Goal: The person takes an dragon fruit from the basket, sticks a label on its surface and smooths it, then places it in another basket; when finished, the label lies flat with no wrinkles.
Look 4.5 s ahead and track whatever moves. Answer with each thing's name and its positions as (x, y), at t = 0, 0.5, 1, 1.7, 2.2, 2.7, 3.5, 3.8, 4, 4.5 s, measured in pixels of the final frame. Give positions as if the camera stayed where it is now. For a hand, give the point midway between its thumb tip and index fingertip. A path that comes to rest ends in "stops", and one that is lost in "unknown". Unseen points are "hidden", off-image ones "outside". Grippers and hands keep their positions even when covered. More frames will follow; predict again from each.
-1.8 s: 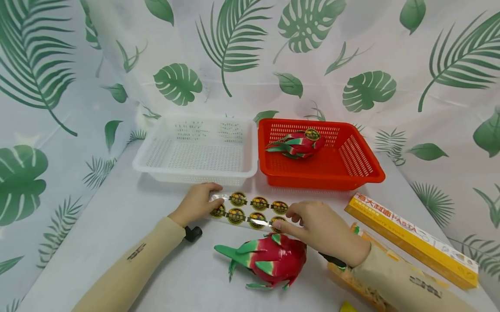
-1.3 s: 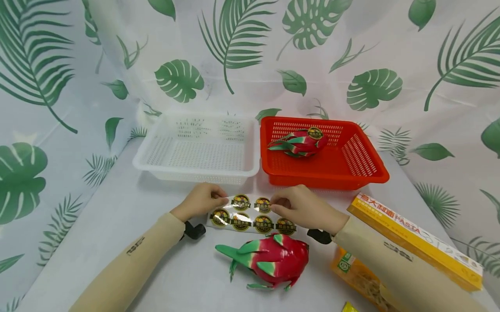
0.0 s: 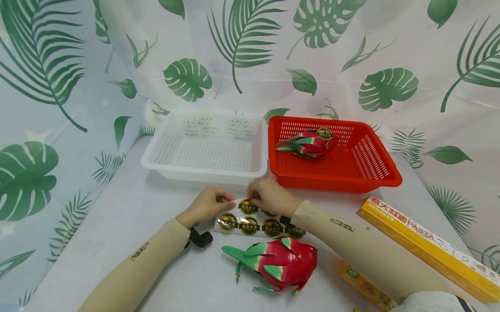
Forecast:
round gold and black label: (248, 206) (251, 205) (260, 203) (274, 209) (283, 223) (294, 243) (307, 273) stops
left hand: (244, 205) (241, 199) (243, 195) (271, 208) (280, 221) (287, 239) (298, 267) (295, 266) stops
right hand: (260, 201) (263, 199) (271, 197) (283, 202) (291, 214) (310, 240) (323, 271) (324, 270) (322, 264) (325, 268)

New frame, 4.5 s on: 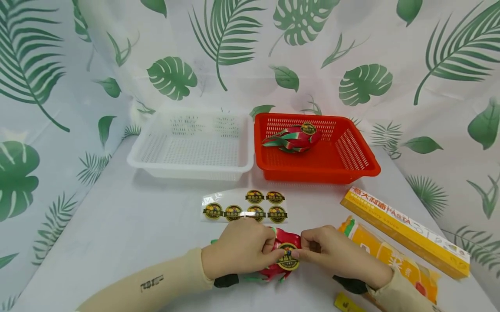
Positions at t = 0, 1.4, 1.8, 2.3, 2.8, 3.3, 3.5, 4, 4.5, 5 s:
red and green dragon fruit: (272, 253) (272, 253) (272, 253) (272, 253) (272, 253) (272, 255) (272, 256) (271, 255) (270, 252) (274, 217)
round gold and black label: (287, 257) (287, 255) (287, 256) (287, 256) (286, 257) (287, 257) (287, 257) (286, 257) (283, 253) (288, 214)
left hand: (279, 252) (284, 252) (282, 249) (278, 253) (281, 252) (288, 250) (289, 252) (288, 250) (284, 247) (289, 211)
right hand: (308, 254) (311, 258) (303, 254) (307, 252) (309, 256) (312, 221) (318, 204) (319, 180) (329, 171) (329, 171)

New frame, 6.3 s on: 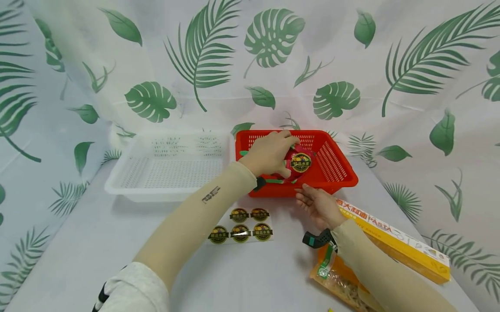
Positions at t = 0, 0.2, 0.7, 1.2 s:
round gold and black label: (301, 162) (298, 162) (294, 170) (295, 173)
left hand: (304, 158) (302, 158) (298, 167) (297, 169)

